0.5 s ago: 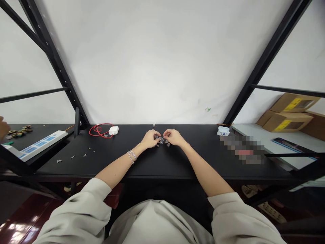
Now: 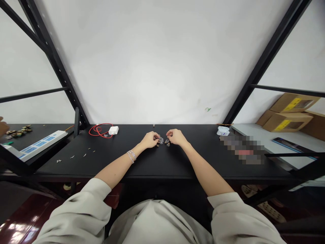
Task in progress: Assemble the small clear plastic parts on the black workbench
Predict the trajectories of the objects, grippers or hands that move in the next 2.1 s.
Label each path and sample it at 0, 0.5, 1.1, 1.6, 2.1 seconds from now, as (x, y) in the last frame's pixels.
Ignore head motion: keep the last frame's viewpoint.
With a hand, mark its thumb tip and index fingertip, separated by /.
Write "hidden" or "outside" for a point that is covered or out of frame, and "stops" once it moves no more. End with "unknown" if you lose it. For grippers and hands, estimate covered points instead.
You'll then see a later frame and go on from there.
right hand: (169, 138)/(166, 136) (169, 140)/(166, 140) (168, 142)/(167, 140) (163, 140)/(163, 140) (162, 142)/(163, 141)

